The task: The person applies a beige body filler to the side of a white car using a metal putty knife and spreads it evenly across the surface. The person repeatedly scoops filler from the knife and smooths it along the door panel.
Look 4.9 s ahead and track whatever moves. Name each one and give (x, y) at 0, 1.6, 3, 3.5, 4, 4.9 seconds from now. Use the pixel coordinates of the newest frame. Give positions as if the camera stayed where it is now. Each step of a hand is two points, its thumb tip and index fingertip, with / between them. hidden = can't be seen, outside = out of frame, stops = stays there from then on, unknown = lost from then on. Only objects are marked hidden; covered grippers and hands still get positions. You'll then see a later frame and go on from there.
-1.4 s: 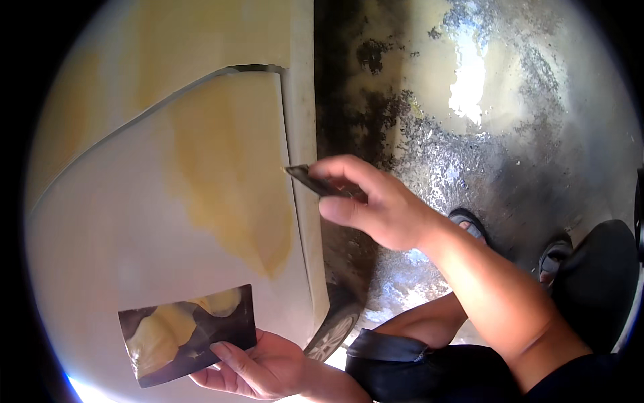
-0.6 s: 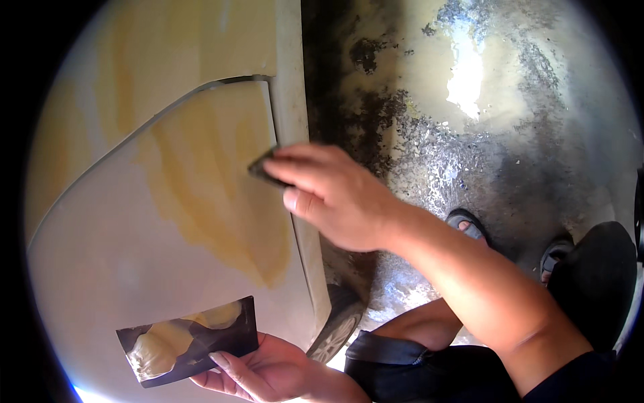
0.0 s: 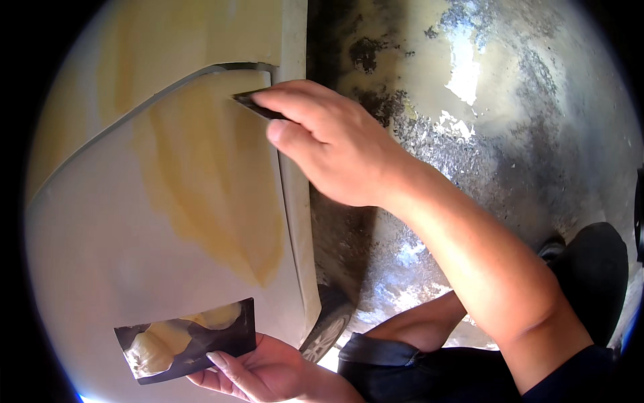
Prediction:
small dark metal putty scraper: (262, 107) (275, 220) (286, 280) (268, 215) (269, 230) (274, 197)
wide metal blade with beige filler: (187, 340) (198, 349) (209, 332) (208, 357) (209, 349) (211, 348)
left hand: (208, 361)/(176, 346) (214, 366)/(182, 347) (239, 358)/(204, 354) (229, 372)/(199, 364) (230, 367)/(197, 359) (229, 367)/(199, 355)
right hand: (281, 122)/(267, 99) (290, 245)/(272, 214) (316, 306)/(291, 296) (274, 249)/(253, 217) (281, 262)/(258, 233) (285, 228)/(269, 193)

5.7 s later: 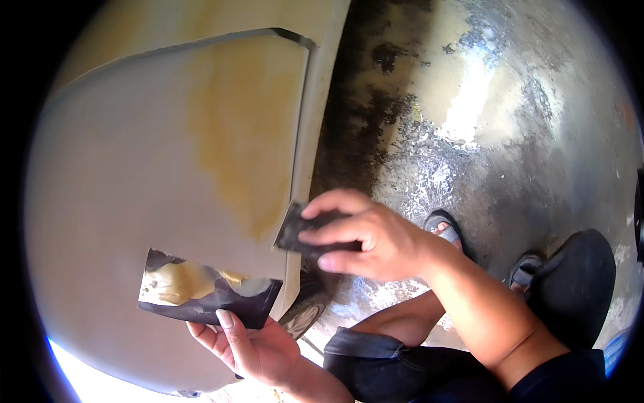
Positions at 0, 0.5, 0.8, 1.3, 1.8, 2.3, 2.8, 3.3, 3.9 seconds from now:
small dark metal putty scraper: (311, 233) (300, 230) (271, 293) (294, 332) (288, 329) (224, 341) (270, 350) (249, 335) (198, 296)
wide metal blade with beige filler: (207, 291) (216, 303) (221, 322) (248, 380) (287, 342) (301, 337) (237, 349) (228, 349) (225, 344)
left hand: (220, 317)/(189, 296) (241, 328)/(207, 318) (253, 345)/(220, 338) (263, 394)/(243, 388) (291, 353)/(279, 342) (303, 347)/(297, 334) (250, 361)/(237, 348) (241, 354)/(227, 355) (234, 346)/(222, 350)
right hand: (327, 262)/(310, 239) (320, 267)/(303, 240) (298, 325)/(276, 308) (306, 339)/(296, 329) (291, 338)/(281, 310) (241, 356)/(224, 334) (289, 363)/(273, 353) (270, 348)/(252, 341) (223, 298)/(191, 303)

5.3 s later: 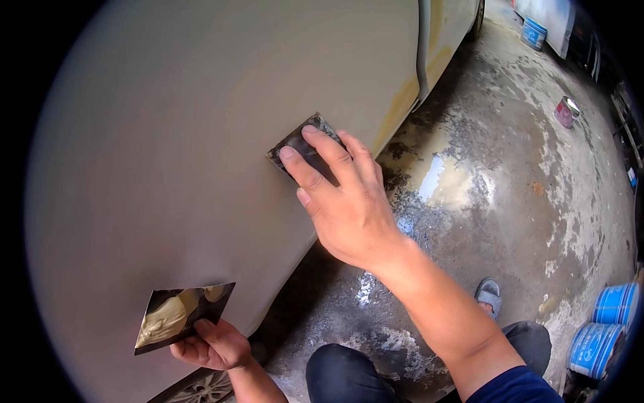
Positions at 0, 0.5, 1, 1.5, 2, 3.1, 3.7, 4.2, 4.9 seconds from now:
small dark metal putty scraper: (308, 151) (346, 231) (334, 301) (322, 309) (391, 291) (368, 305) (300, 324) (260, 321) (262, 320)
wide metal blade with beige filler: (183, 316) (182, 302) (263, 308) (249, 324) (348, 346) (277, 332) (283, 365) (293, 396) (293, 396)
left hand: (200, 326)/(172, 325) (198, 319)/(170, 314) (273, 334)/(247, 310) (281, 352)/(250, 337) (342, 359)/(335, 347) (268, 348)/(264, 340) (279, 380)/(272, 371) outside/(286, 394) outside/(285, 393)
right hand: (309, 192)/(290, 159) (347, 265)/(335, 235) (348, 336)/(330, 322) (337, 339)/(319, 329) (397, 293)/(386, 271) (373, 307)/(361, 287) (311, 342)/(297, 319) (271, 335)/(246, 329) (271, 332)/(249, 327)

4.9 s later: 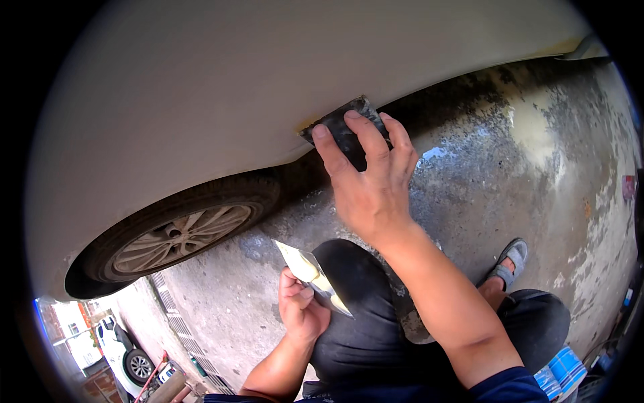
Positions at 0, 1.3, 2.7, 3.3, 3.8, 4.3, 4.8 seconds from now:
small dark metal putty scraper: (345, 134) (325, 244) (145, 123) hidden hidden hidden hidden
wide metal blade with beige filler: (313, 277) (195, 268) (374, 251) (358, 258) (353, 259) (354, 259) (365, 249)
left hand: (306, 289)/(301, 269) (235, 320)/(197, 294) (364, 269)/(361, 256) (351, 272)/(346, 260) (347, 275)/(341, 262) (347, 274)/(342, 261) (355, 267)/(352, 252)
right hand: (343, 161)/(321, 135) (349, 293)/(317, 275) (225, 253)/(105, 164) unknown

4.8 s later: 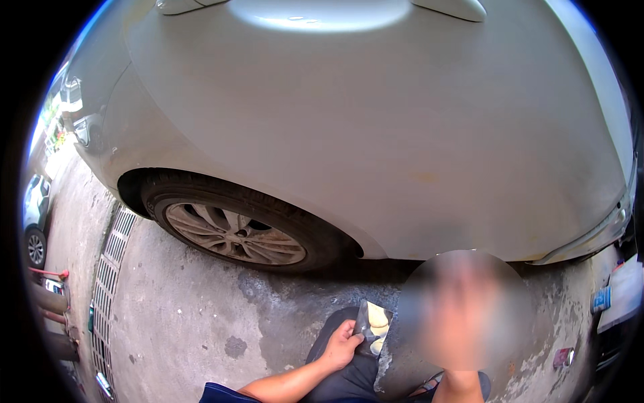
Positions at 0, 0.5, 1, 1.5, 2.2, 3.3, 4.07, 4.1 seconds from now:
small dark metal putty scraper: hidden hidden hidden hidden (489, 319) (496, 318) (586, 252) (592, 246)
wide metal blade with beige filler: (374, 327) (373, 327) (406, 288) (470, 223) (473, 167) (469, 191) (451, 184) (449, 183)
left hand: (362, 336)/(364, 326) (362, 332)/(365, 324) (389, 296)/(390, 281) (460, 238)/(469, 210) (470, 182)/(480, 152) (471, 203)/(471, 168) (452, 200)/(451, 163) (450, 200)/(449, 163)
right hand: (439, 301)/(447, 271) (449, 320)/(457, 297) (494, 326)/(506, 304) (490, 342)/(498, 323) (487, 334)/(487, 318) (497, 325)/(494, 313) (579, 263)/(588, 251) (585, 257)/(594, 245)

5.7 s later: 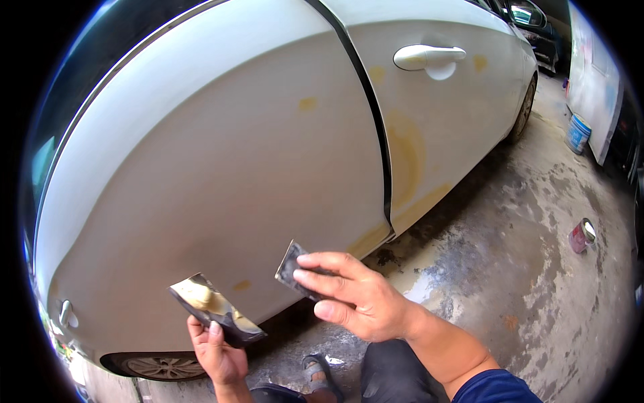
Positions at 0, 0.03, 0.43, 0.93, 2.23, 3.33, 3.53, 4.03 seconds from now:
small dark metal putty scraper: (301, 272) (301, 288) (345, 289) (356, 267) (358, 147) (342, 154) (335, 161) (321, 187)
wide metal blade with beige filler: (216, 309) (235, 306) (287, 287) (288, 254) outside outside outside (222, 245)
left hand: (210, 326)/(197, 307) (234, 321)/(220, 303) (284, 305)/(273, 286) (292, 284)/(277, 258) outside/(243, 402) outside outside (214, 265)/(211, 230)
right hand: (321, 311)/(301, 278) (321, 328)/(300, 296) (353, 318)/(340, 300) (359, 302)/(346, 278) (353, 156)/(363, 153) (327, 173)/(342, 156) (319, 181)/(334, 160) (315, 228)/(326, 183)

